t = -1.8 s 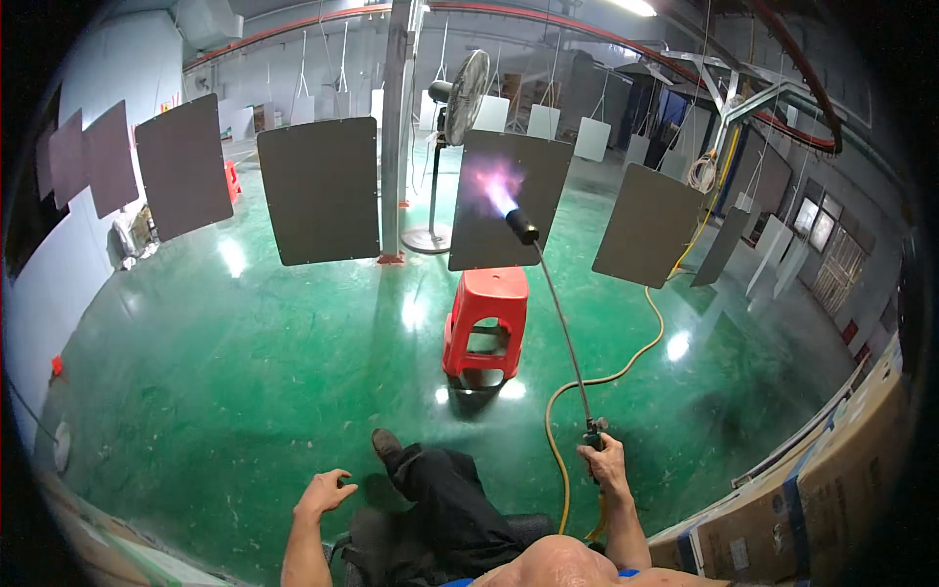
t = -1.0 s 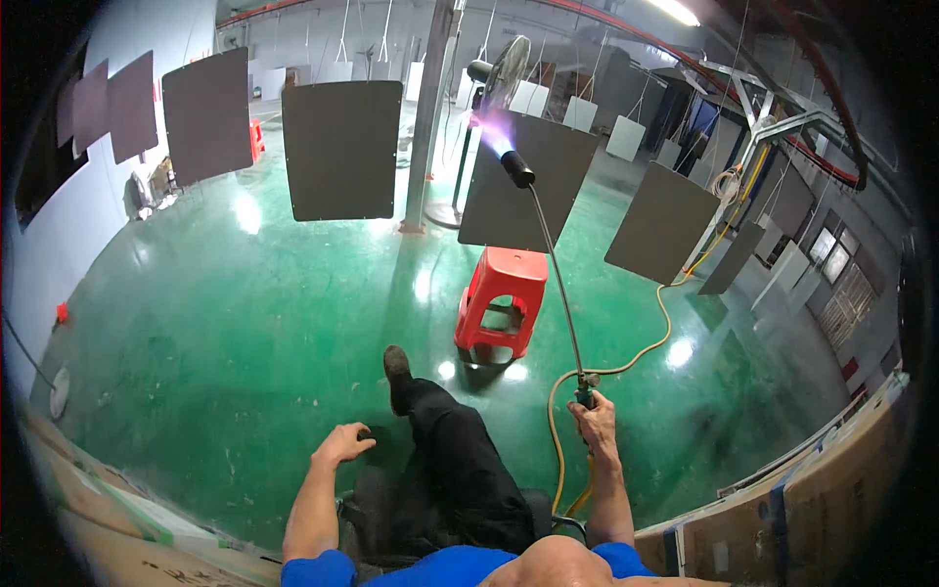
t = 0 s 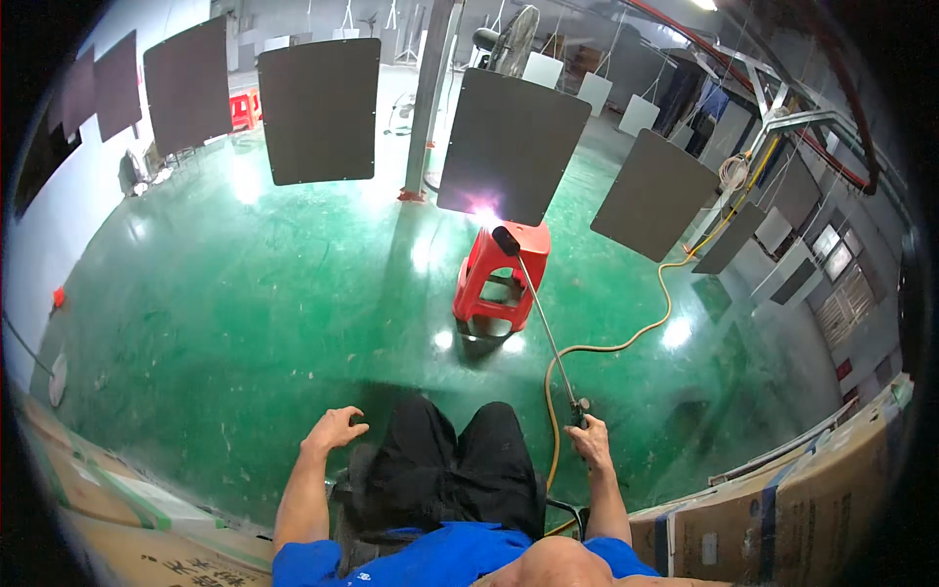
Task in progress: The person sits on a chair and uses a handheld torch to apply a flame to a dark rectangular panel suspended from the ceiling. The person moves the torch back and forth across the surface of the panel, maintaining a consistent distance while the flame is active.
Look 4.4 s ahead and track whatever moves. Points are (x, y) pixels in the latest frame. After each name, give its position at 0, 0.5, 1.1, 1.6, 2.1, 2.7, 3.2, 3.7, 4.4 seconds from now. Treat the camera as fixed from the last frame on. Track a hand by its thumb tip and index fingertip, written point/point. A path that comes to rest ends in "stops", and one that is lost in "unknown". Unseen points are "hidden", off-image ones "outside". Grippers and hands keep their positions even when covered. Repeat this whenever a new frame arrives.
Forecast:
long-wand gas torch: (546, 323) (577, 312) (576, 259) (612, 293) (635, 267) (622, 266) (596, 311) (591, 337) (626, 339)
left hand: (367, 427)/(358, 413) (364, 429)/(355, 415) (382, 462)/(375, 443) stops
right hand: (568, 426)/(576, 426) (580, 420)/(587, 422) (579, 384)/(583, 378) (594, 409)/(600, 406) (611, 380)/(616, 380) (603, 379)/(609, 383) (587, 411)/(594, 419) (585, 429)/(592, 435) (604, 438)/(608, 441)

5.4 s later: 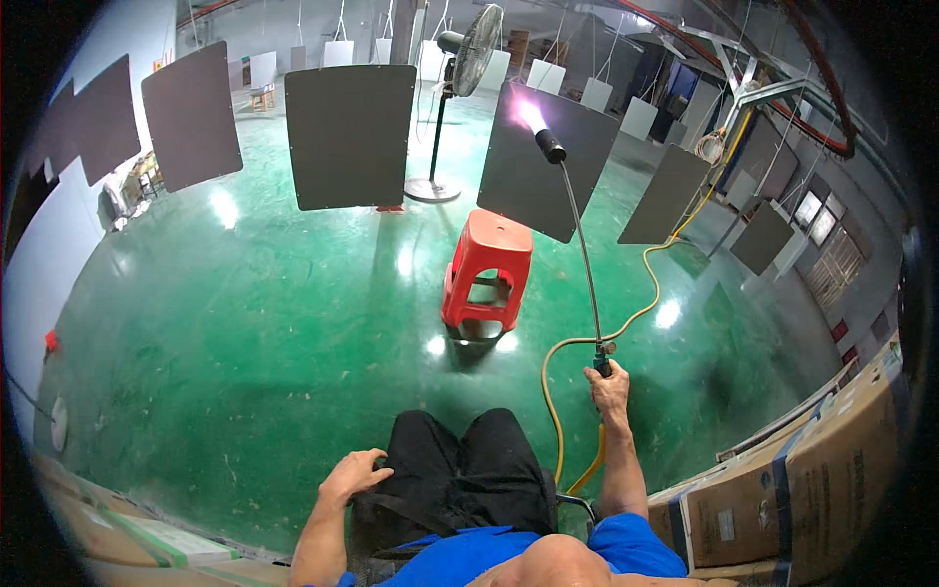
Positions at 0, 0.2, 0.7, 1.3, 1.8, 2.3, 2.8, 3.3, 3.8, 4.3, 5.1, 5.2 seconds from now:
long-wand gas torch: (585, 257) (600, 264) (596, 311) (582, 277) (539, 266) (522, 310) (542, 333) (576, 330) (601, 282) (658, 292) (633, 289) (629, 282)
left hand: (390, 472)/(384, 455) (392, 473)/(384, 455) (395, 479)/(388, 461) (393, 476)/(385, 458) (389, 471)/(382, 454) (389, 472)/(382, 454) (388, 474)/(381, 458) (391, 477)/(385, 460) (381, 472)/(373, 456) (358, 460)/(348, 447) (339, 457)/(332, 448) (340, 458)/(332, 449)
right hand: (588, 369)/(597, 374) (598, 379)/(606, 384) (598, 422)/(605, 426) (587, 393)/(595, 396) (563, 373)/(574, 376) (553, 403)/(562, 401) (573, 434)/(583, 432) (593, 443)/(603, 445) (597, 408)/(603, 402) (627, 402)/(631, 399) (614, 402)/(619, 398) (612, 396)/(616, 393)

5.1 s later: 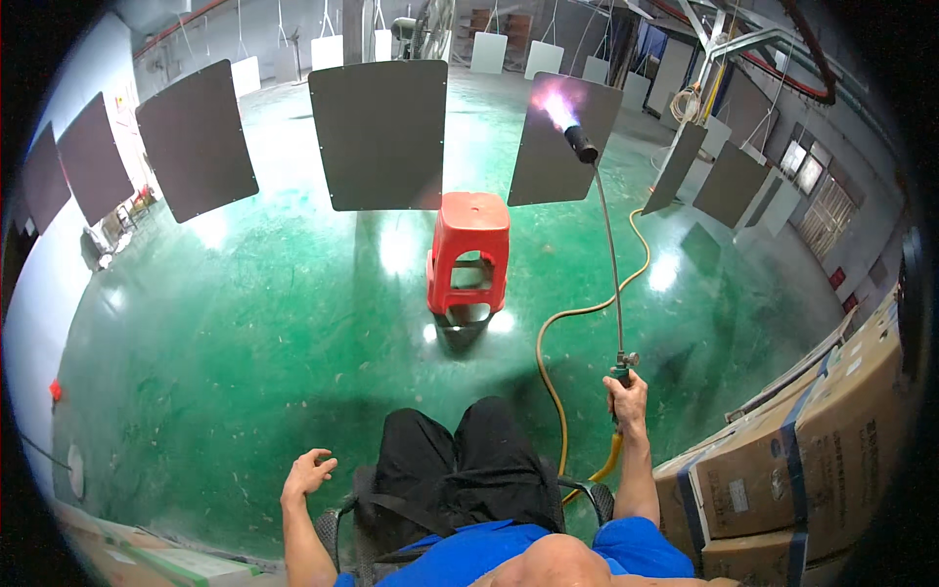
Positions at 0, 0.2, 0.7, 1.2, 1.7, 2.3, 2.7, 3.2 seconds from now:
long-wand gas torch: (613, 257) (608, 249) (577, 292) (577, 313) (604, 299) (608, 231) (570, 226) (602, 247)
left hand: (334, 463)/(327, 455) (335, 463)/(328, 455) (335, 464)/(329, 456) (334, 464)/(328, 455) (346, 465)/(334, 452) (399, 473)/(392, 453) (379, 466)/(369, 450) (358, 474)/(347, 459)
right hand: (606, 378)/(611, 372) (603, 372)/(608, 367) (586, 399)/(590, 396) (586, 405)/(592, 403) (603, 397)/(607, 395) (610, 354)/(614, 350) (592, 361)/(597, 357) (600, 363)/(605, 364)

